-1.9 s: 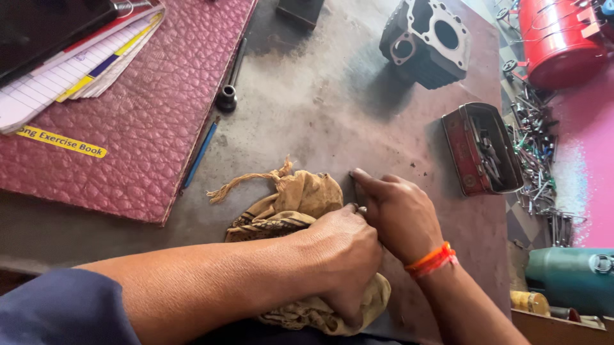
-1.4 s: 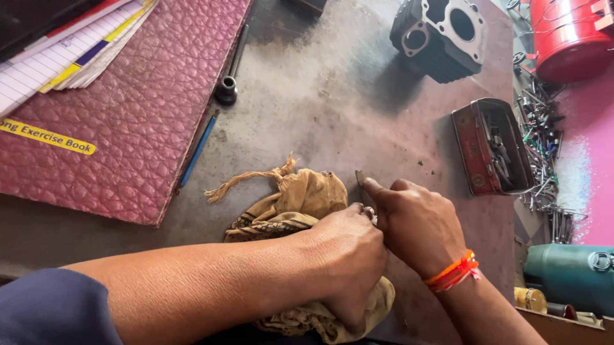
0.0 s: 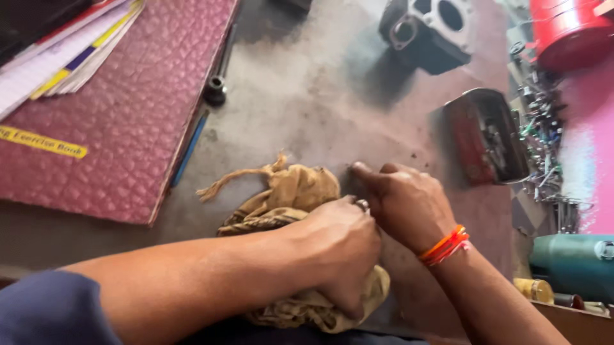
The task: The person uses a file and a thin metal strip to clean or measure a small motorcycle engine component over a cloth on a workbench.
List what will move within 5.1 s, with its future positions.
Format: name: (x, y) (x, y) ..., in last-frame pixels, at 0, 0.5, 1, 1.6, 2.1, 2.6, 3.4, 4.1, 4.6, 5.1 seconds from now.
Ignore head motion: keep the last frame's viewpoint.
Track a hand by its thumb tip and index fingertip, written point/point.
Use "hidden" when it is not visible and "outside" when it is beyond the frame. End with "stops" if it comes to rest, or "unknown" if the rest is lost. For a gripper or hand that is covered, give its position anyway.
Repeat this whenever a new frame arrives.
dark flat metal file: hidden hidden hidden (360, 180) (354, 175) hidden hidden (355, 182) (374, 178) (396, 174)
left hand: (350, 307)/(337, 271) (352, 303)/(334, 269) (341, 297)/(328, 265) (354, 301)/(349, 264) (351, 301)/(340, 262) (346, 295)/(336, 270) (349, 302)/(337, 280) (348, 292)/(341, 262) (338, 291)/(331, 268) (364, 331)/(363, 235)
right hand: (367, 191)/(356, 168) (370, 188)/(357, 166) (364, 181)/(353, 166) (376, 204)/(355, 177) (371, 203)/(352, 174) (367, 204)/(344, 180) (379, 196)/(363, 174) (371, 202)/(352, 179) (368, 200)/(349, 173) (392, 183)/(385, 160)

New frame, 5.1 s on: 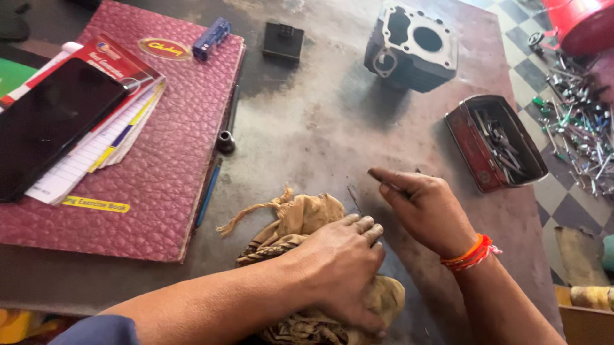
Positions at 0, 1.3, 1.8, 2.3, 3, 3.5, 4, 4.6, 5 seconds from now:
dark flat metal file: (386, 182) (386, 206) (387, 204) (390, 203) (417, 200) (425, 217) (428, 210) (448, 199) (441, 198)
thin silver metal strip: (353, 197) (364, 214) (369, 212) (370, 210) (383, 203) (392, 214) (389, 205) (403, 187) (397, 188)
left hand: (378, 330)/(369, 242) (334, 226)/(328, 223) (356, 203)/(352, 197) (358, 197)/(352, 192) (370, 185)/(366, 199) (381, 193)/(383, 201) (372, 186)/(363, 182) (369, 167)/(353, 169) (373, 176)/(372, 164)
right hand: (383, 191)/(374, 172) (387, 225)/(392, 222) (388, 221)/(392, 220) (388, 223)/(393, 214) (402, 213)/(395, 217) (412, 219)/(399, 220) (412, 215)/(399, 219) (427, 199)/(419, 200) (421, 203)/(413, 202)

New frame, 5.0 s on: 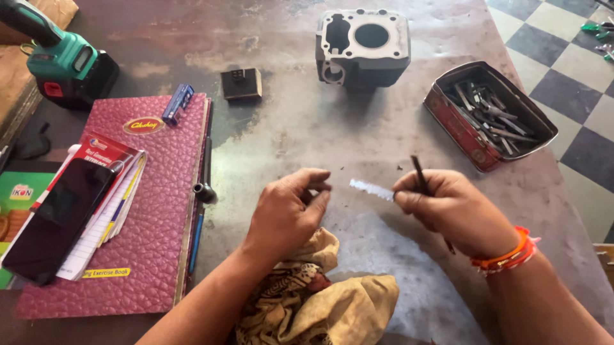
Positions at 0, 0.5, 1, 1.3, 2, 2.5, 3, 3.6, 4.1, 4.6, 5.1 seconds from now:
dark flat metal file: (424, 187) (404, 195) (399, 200) (397, 205) (401, 202) (391, 218) (394, 216) (401, 205) (448, 162) (447, 165) (424, 186)
thin silver metal strip: (372, 189) (359, 212) (355, 218) (358, 229) (359, 223) (357, 240) (360, 235) (365, 236) (400, 180) (397, 177) (367, 189)
left hand: (327, 189)/(328, 175) (335, 208)/(333, 207) (335, 210)/(325, 211) (340, 221)/(330, 228) (330, 224)/(330, 223) (335, 253)/(326, 240) (334, 263)/(329, 238) (341, 240)/(343, 245) (324, 196)/(325, 208) (341, 200)/(340, 193) (350, 203)/(352, 203)
right hand: (401, 199)/(396, 198) (386, 217)/(380, 219) (384, 221)/(379, 223) (383, 226)/(376, 228) (384, 222)/(378, 224) (384, 234)/(375, 229) (386, 231)/(384, 229) (390, 226)/(385, 231) (429, 182)/(423, 181) (422, 180)/(419, 181) (398, 194)/(391, 198)

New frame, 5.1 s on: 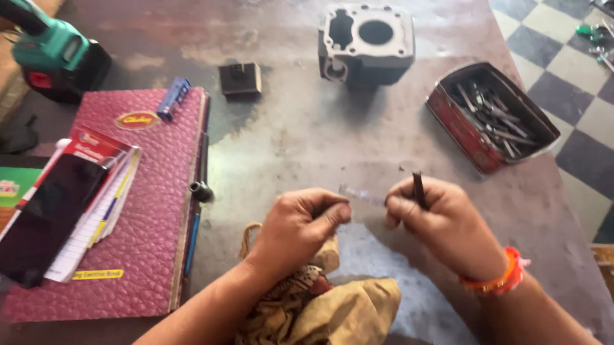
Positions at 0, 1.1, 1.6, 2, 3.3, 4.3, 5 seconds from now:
dark flat metal file: (420, 195) (414, 202) (404, 177) (371, 251) (357, 245) hidden (370, 251)
thin silver metal strip: (364, 196) (353, 210) (350, 237) (347, 232) (340, 232) (513, 296) (355, 243)
left hand: (347, 210)/(349, 210) (330, 203)/(341, 200) (339, 215)/(339, 191) (386, 333)/(363, 281) (365, 324)/(350, 313) (482, 305)/(476, 290) (339, 244)/(333, 243)
right hand: (395, 201)/(387, 205) (386, 225)/(380, 214) (404, 190)/(398, 165) (390, 269)/(370, 245) (376, 272)/(354, 240) outside/(556, 289) (394, 280)/(370, 248)

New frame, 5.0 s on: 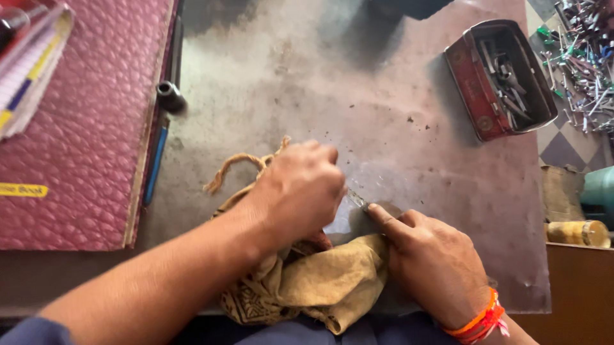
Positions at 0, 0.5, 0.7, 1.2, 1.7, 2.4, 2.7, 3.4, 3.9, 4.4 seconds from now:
dark flat metal file: (367, 207) (360, 209) (358, 206) (357, 201) (358, 200) hidden hidden hidden hidden hidden
thin silver metal strip: (355, 196) (349, 199) (348, 198) (347, 197) (348, 194) (343, 194) (341, 193) (343, 194) (344, 194) (343, 188)
left hand: (336, 195)/(327, 192) (329, 182)/(334, 179) (330, 183)/(334, 182) (329, 186)/(336, 181) (331, 190)/(337, 179) (329, 188)/(333, 182) (327, 190)/(332, 179) (330, 189)/(333, 183) (326, 183)/(327, 184) (314, 198)/(319, 188)
right hand: (388, 241)/(368, 204) (381, 242)/(363, 208) (382, 242)/(362, 207) (384, 238)/(357, 201) (382, 238)/(356, 196) (381, 240)/(355, 197) (378, 238)/(351, 197) (377, 236)/(343, 190) (381, 240)/(356, 203) (377, 234)/(351, 198)

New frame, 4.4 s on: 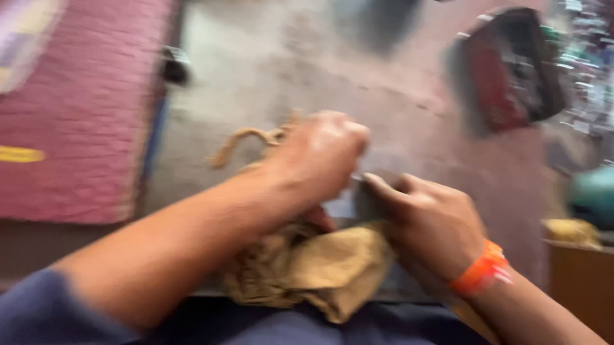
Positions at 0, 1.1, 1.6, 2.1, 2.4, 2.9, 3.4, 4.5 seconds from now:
dark flat metal file: hidden (367, 191) (371, 193) (385, 196) (387, 194) (384, 191) (364, 187) (408, 200)
thin silver metal strip: (357, 176) (357, 186) (358, 187) (368, 185) (376, 188) (376, 188) hidden (365, 187)
left hand: (327, 185)/(332, 174) (346, 175)/(352, 170) (348, 173)/(353, 167) (345, 172)/(351, 167) (343, 175)/(346, 170) (347, 176)/(349, 172) (338, 170)/(344, 163) (368, 259)/(365, 237)
right hand: (388, 224)/(365, 187) (406, 236)/(382, 195) (409, 233)/(387, 197) (412, 230)/(390, 196) (404, 228)/(380, 191) (398, 228)/(371, 185) (379, 223)/(346, 177) (424, 225)/(411, 195)

